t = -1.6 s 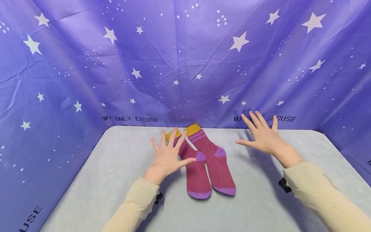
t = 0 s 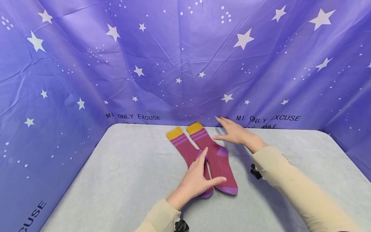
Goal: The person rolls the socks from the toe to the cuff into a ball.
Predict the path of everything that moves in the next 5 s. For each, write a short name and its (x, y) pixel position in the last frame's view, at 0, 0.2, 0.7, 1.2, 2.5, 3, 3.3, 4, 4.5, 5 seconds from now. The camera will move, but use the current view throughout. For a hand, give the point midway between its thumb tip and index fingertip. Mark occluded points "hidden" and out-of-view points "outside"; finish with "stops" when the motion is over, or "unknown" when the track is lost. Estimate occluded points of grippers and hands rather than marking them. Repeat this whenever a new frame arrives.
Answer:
magenta sock with yellow cuff: (216, 157) (216, 157) (216, 157) (215, 157) (209, 152) (194, 155) (190, 157) (189, 159) stops
left hand: (219, 162) (218, 168) (216, 177) (216, 179) (211, 177) (196, 179) (190, 180) (189, 182) stops
right hand: (218, 127) (217, 129) (214, 135) (211, 138) (206, 123) (190, 127) (183, 130) (194, 149) (201, 150) (205, 153)

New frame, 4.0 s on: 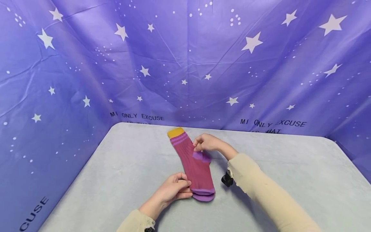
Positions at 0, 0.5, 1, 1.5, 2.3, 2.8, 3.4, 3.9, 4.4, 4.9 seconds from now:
magenta sock with yellow cuff: (203, 198) (203, 198) (203, 198) (202, 199) (203, 192) (200, 192) (200, 191) (200, 190) (199, 191) (199, 187)
left hand: (192, 184) (195, 186) (195, 186) (199, 197) (198, 194) (194, 191) (192, 190) (194, 192) (192, 194) (191, 189)
right hand: (198, 150) (204, 153) (209, 155) (210, 195) (214, 197) (211, 194) (211, 192) (210, 190) (209, 195) (210, 189)

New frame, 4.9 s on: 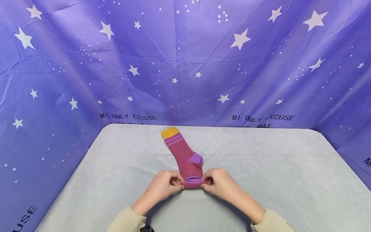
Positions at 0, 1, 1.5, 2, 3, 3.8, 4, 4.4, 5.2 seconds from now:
magenta sock with yellow cuff: (185, 159) (185, 157) (185, 158) (185, 158) (183, 159) (183, 159) (183, 159) (183, 159) (179, 167)
magenta sock with yellow cuff: (193, 185) (191, 179) (194, 179) (193, 177) (190, 177) (190, 176) (190, 176) (191, 176) (182, 181)
left hand: (186, 188) (184, 180) (187, 185) (186, 182) (183, 178) (183, 178) (184, 180) (184, 181) (175, 183)
right hand: (205, 186) (205, 178) (204, 184) (204, 180) (203, 177) (201, 175) (201, 175) (200, 178) (195, 181)

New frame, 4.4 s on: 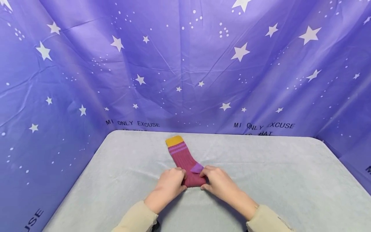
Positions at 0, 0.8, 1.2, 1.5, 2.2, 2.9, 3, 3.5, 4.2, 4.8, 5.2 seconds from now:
magenta sock with yellow cuff: (185, 164) (182, 171) (183, 170) (182, 169) (182, 169) (182, 169) (182, 169) (181, 166) (178, 175) (179, 172) (179, 172)
magenta sock with yellow cuff: (194, 180) (185, 185) (186, 183) (187, 182) (187, 182) (187, 183) (186, 182) (185, 176) (179, 184) (180, 181) (180, 181)
left hand: (187, 186) (178, 187) (178, 185) (181, 182) (180, 186) (180, 188) (179, 188) (177, 180) (172, 184) (173, 181) (173, 180)
right hand: (203, 183) (197, 186) (199, 181) (199, 179) (197, 187) (198, 186) (197, 186) (196, 177) (192, 185) (191, 180) (192, 181)

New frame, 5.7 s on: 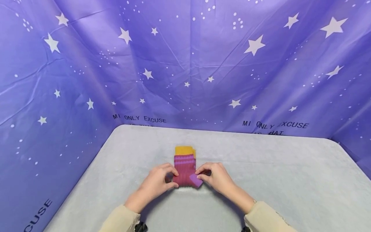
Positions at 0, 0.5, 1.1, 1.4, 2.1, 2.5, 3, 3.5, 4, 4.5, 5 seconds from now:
magenta sock with yellow cuff: (185, 169) (185, 167) (185, 163) (186, 162) (186, 158) (185, 157) (184, 163) (186, 160) (191, 159) (198, 159) (205, 160)
magenta sock with yellow cuff: (186, 178) (186, 174) (185, 167) (187, 166) (187, 160) (185, 159) (184, 163) (186, 160) (191, 160) (199, 161) (206, 162)
left hand: (181, 182) (180, 176) (180, 166) (183, 163) (182, 159) (181, 160) (179, 160) (182, 158) (192, 157) (199, 157) (207, 155)
right hand: (199, 177) (195, 179) (198, 169) (200, 167) (196, 162) (195, 159) (194, 162) (195, 158) (197, 154) (213, 155) (219, 158)

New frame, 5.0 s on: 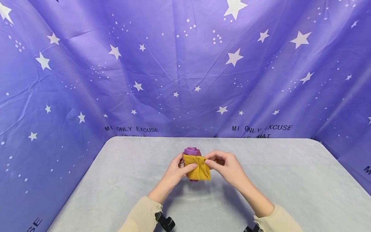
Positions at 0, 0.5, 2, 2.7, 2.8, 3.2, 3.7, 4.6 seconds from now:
magenta sock with yellow cuff: (195, 164) (199, 170) (199, 166) (201, 171) (200, 170) (197, 172) (196, 167) (190, 158)
magenta sock with yellow cuff: (197, 166) (200, 173) (200, 168) (202, 172) (202, 172) (199, 173) (197, 168) (193, 159)
left hand: (198, 160) (202, 170) (203, 166) (205, 164) (205, 164) (200, 165) (197, 161) (193, 159)
right hand: (208, 161) (210, 156) (206, 170) (211, 170) (213, 172) (207, 176) (204, 178) (201, 173)

